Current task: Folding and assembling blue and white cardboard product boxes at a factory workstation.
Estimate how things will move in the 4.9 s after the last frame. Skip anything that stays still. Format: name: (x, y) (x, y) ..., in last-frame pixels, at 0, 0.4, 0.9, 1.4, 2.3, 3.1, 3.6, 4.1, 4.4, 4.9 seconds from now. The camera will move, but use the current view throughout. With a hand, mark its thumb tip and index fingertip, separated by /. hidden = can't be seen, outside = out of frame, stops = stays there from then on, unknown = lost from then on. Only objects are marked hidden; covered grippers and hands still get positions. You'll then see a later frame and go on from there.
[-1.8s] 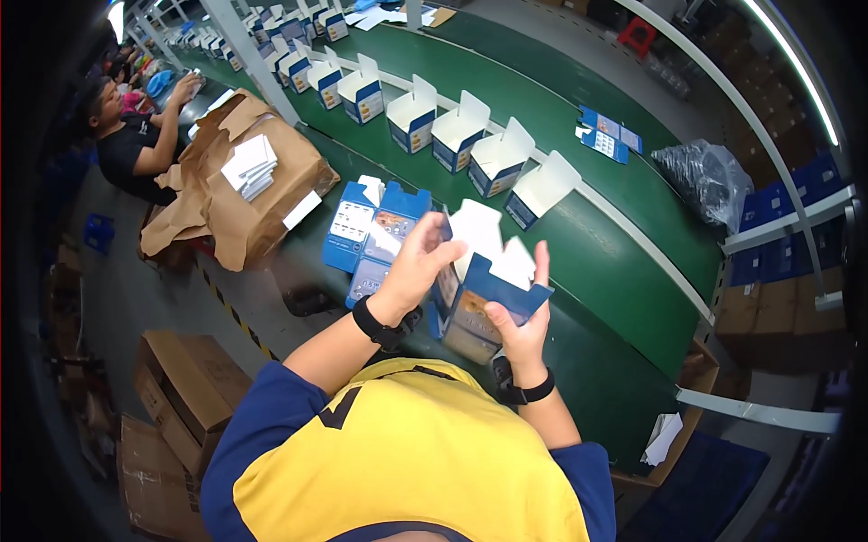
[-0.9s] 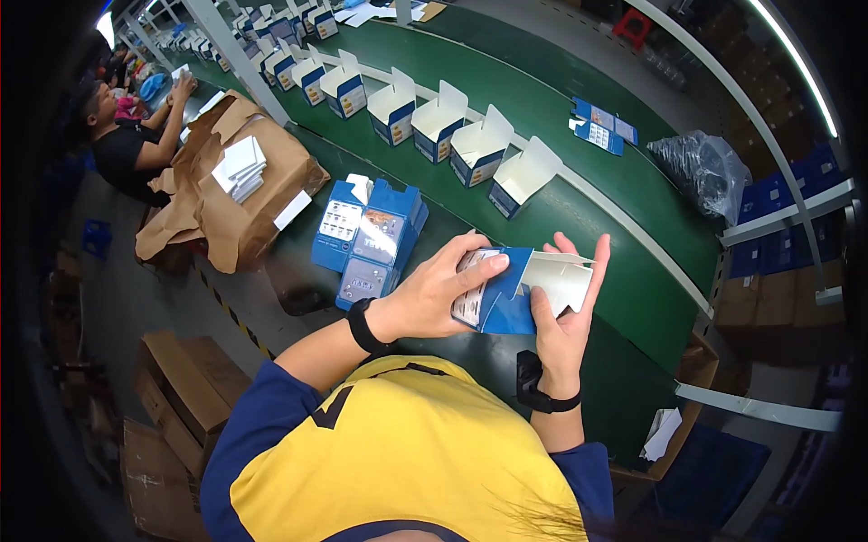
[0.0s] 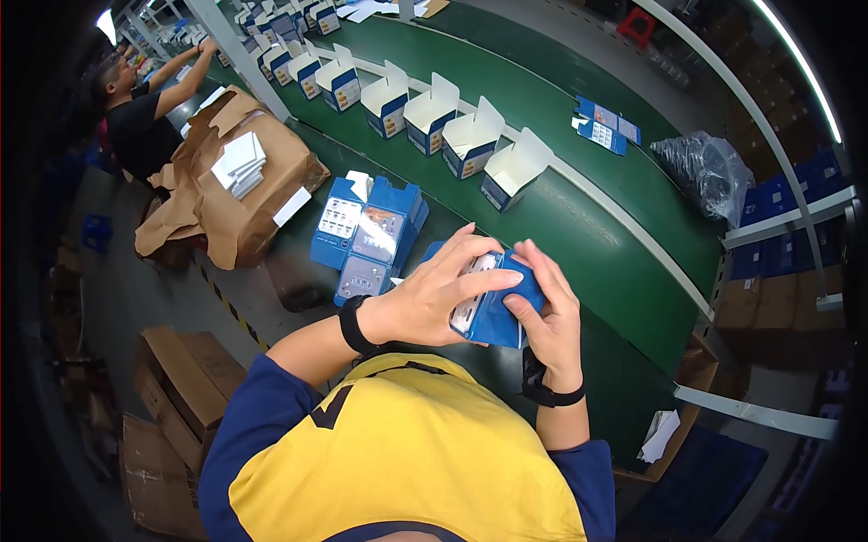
blue and white product box: (491, 295) (491, 302) (515, 300) (544, 177) (505, 165) stops
blue and white product box: (366, 237) (366, 237) (366, 237) (372, 239) (446, 270) (526, 307) (529, 303) (497, 298) (491, 297) (502, 315)
left hand: (489, 341)/(515, 279) (480, 347)/(522, 265) (489, 332)/(521, 317) (354, 256)/(336, 193) (446, 259)/(427, 201) (486, 311)/(505, 237) (495, 336)/(523, 293) (499, 345)/(521, 260) (491, 349)/(526, 270) (483, 365)/(524, 265)
right hand: (505, 299)/(521, 252) (497, 302)/(509, 250) (573, 269)/(556, 242) (530, 208)/(585, 177) (453, 320)/(476, 275) (530, 372)/(599, 258) (599, 309)/(595, 243) (513, 307)/(541, 253) (496, 300)/(521, 247) (500, 314)/(523, 251)

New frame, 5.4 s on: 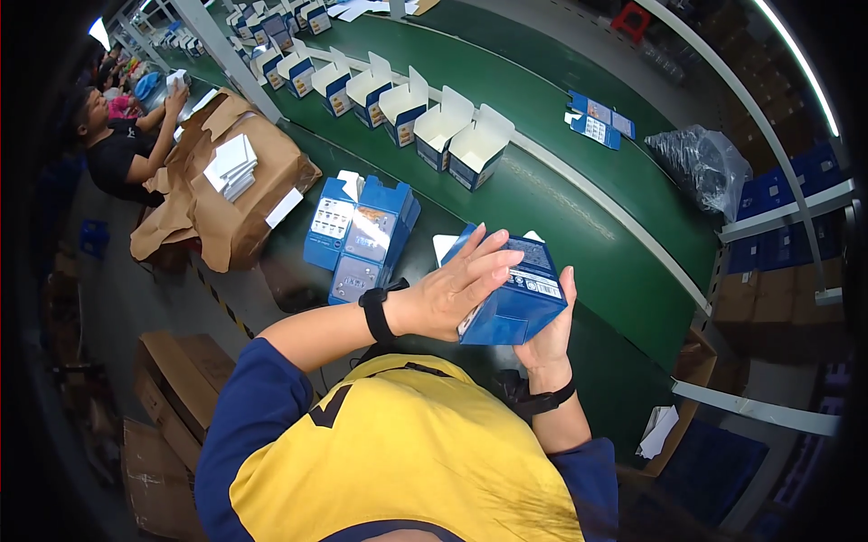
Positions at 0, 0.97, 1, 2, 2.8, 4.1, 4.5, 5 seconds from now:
blue and white product box: (509, 287) (488, 159) stops
blue and white product box: (359, 236) (393, 246) (401, 249) (480, 309) (520, 300) (492, 299) (486, 302) (518, 317)
left hand: (497, 312)/(518, 272) (376, 237)/(348, 181) (380, 236)/(353, 181) (459, 246)/(444, 208) (491, 340)/(506, 295) (492, 348)/(505, 255) (482, 359)/(515, 271) (509, 361)/(512, 265)
right hand: (564, 267)/(517, 252) (444, 242)/(476, 230) (442, 245)/(468, 234) (487, 307)/(509, 285) (504, 314)/(601, 265) (504, 311)/(522, 259) (488, 307)/(507, 248) (577, 288)/(578, 241)

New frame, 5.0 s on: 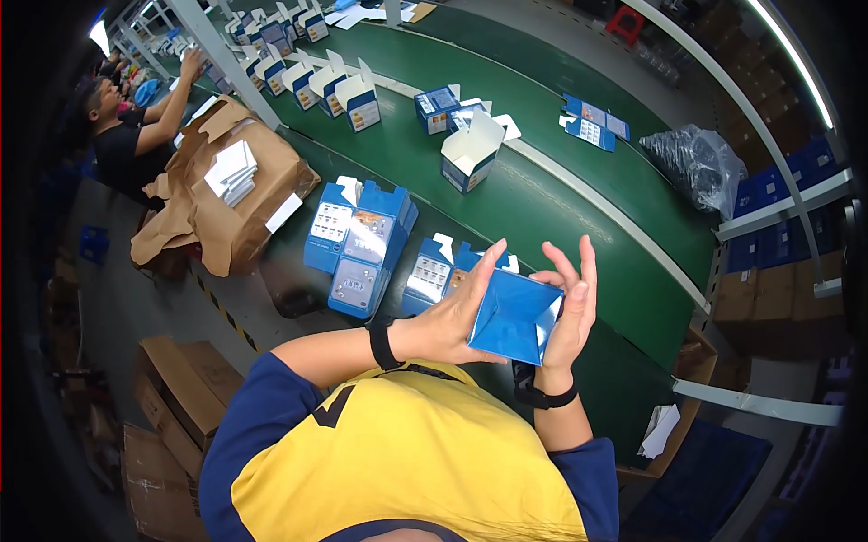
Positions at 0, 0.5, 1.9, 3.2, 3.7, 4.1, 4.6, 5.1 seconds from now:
blue and white product box: (515, 314) (512, 245) (488, 145) stops
blue and white product box: (358, 241) (358, 241) (497, 308) (449, 302) (428, 304) (496, 351) (539, 267) (526, 178)
blue and white product box: (441, 278) (441, 278) (441, 278) hidden hidden hidden hidden (473, 302)
left hand: (507, 360)/(509, 264) (467, 272)/(491, 233) (481, 271)/(476, 260) (471, 364)/(502, 309) (467, 363)/(510, 271) (483, 372)/(530, 273) (499, 333)/(547, 321) (459, 310)/(455, 251)
right hand: (574, 285)/(574, 240) (533, 272)/(533, 239) (492, 356)/(503, 340) (547, 322)/(564, 273) (496, 325)/(526, 278) (522, 314)/(538, 272) (572, 289)/(559, 272) (517, 226)/(566, 202)

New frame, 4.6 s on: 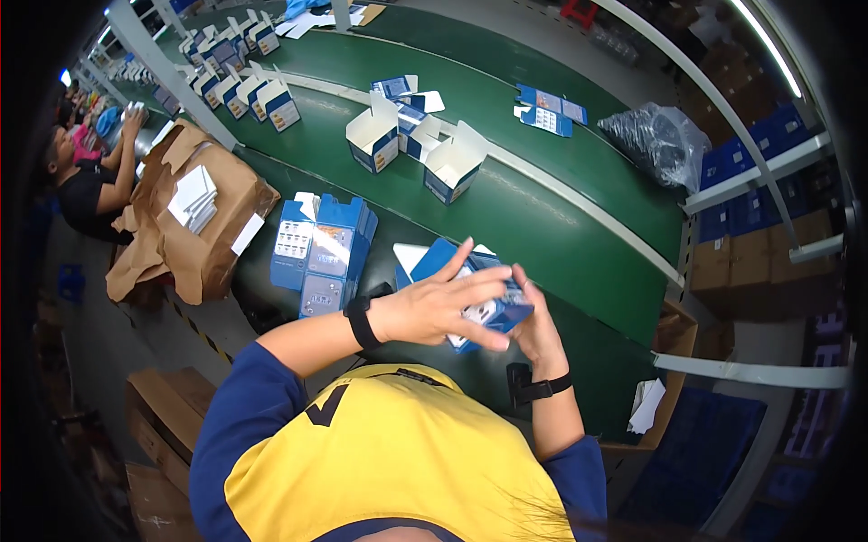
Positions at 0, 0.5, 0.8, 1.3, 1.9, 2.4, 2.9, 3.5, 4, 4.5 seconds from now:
blue and white product box: (468, 291) (470, 175) stops
blue and white product box: hidden (437, 297) (434, 300) (486, 305) (510, 327) (530, 317) (534, 333) (510, 338) (482, 328) (500, 339)
left hand: (467, 332)/(510, 319) (429, 310)/(418, 252) (425, 300)/(428, 252) (460, 291)/(462, 278) (474, 311)/(489, 268) (466, 330)/(486, 251) (480, 355)/(505, 288) (489, 368)/(511, 306) (473, 367)/(505, 280) (483, 373)/(513, 283)
right hand: (536, 281)/(523, 264) (479, 221)/(526, 192) (487, 272)/(515, 254) (489, 322)/(496, 306) (470, 335)/(542, 291) (496, 357)/(571, 279) (523, 336)/(570, 273) (522, 336)/(551, 279) (490, 317)/(505, 266) (529, 303)/(547, 258)

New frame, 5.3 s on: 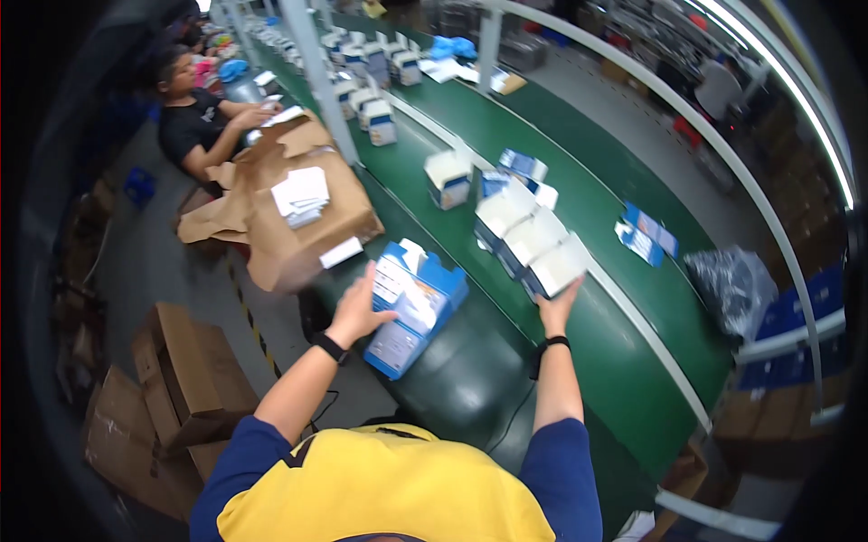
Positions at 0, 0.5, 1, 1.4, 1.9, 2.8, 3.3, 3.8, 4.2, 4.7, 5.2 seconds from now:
blue and white product box: (556, 268) (531, 261) (531, 261) (531, 261) (531, 261) hidden hidden hidden hidden hidden hidden
blue and white product box: (411, 304) (416, 307) (410, 301) (407, 302) (497, 356) (553, 418) (561, 423) (568, 434) (546, 436) (547, 443) (564, 444)
left hand: (393, 320)/(378, 262) (398, 315)/(386, 258) (400, 296)/(373, 249) (397, 279)/(377, 246) (506, 322)/(495, 280) (527, 432)/(567, 350) (537, 431)/(572, 356) (546, 457)/(584, 415) (533, 465)/(579, 392) (508, 461)/(577, 401) (523, 452)/(572, 399)
right hand: (535, 297)/(581, 278) (415, 342)/(447, 323) (412, 340)/(455, 319) (421, 339)/(453, 314) (496, 398)/(511, 377) (559, 471)/(602, 396) (589, 444)/(610, 389) (575, 407)/(617, 373) (584, 426)/(595, 392) (535, 428)/(569, 385) (611, 423)/(615, 379)

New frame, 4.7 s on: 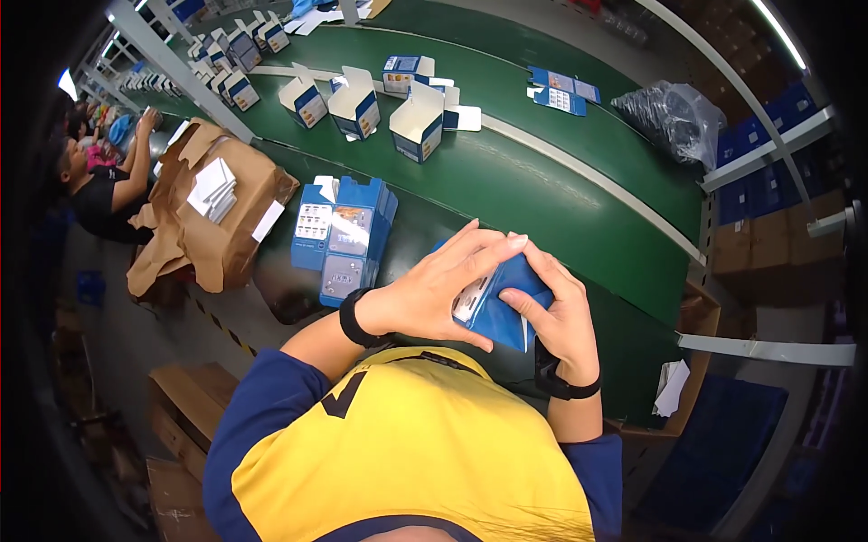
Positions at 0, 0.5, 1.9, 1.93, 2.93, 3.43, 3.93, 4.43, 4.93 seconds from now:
blue and white product box: (496, 298) (526, 295) (484, 151) stops
blue and white product box: (342, 236) (342, 236) (344, 244) (345, 243) (411, 244) (528, 270) (540, 292) (516, 288) (493, 281)
left hand: (489, 345)/(525, 244) (506, 331)/(525, 249) (351, 235)/(303, 197) (349, 232)/(300, 196) (370, 193)/(370, 186) (500, 342)/(508, 248) (504, 319)/(523, 265) (505, 336)/(527, 261) (489, 332)/(534, 253)
right hand: (503, 299)/(518, 237) (584, 263)/(571, 218) (359, 265)/(378, 235) (359, 267)/(377, 234) (410, 262)/(437, 208) (533, 306)/(571, 234) (554, 298)/(580, 238) (536, 290)/(562, 234) (498, 287)/(507, 242)

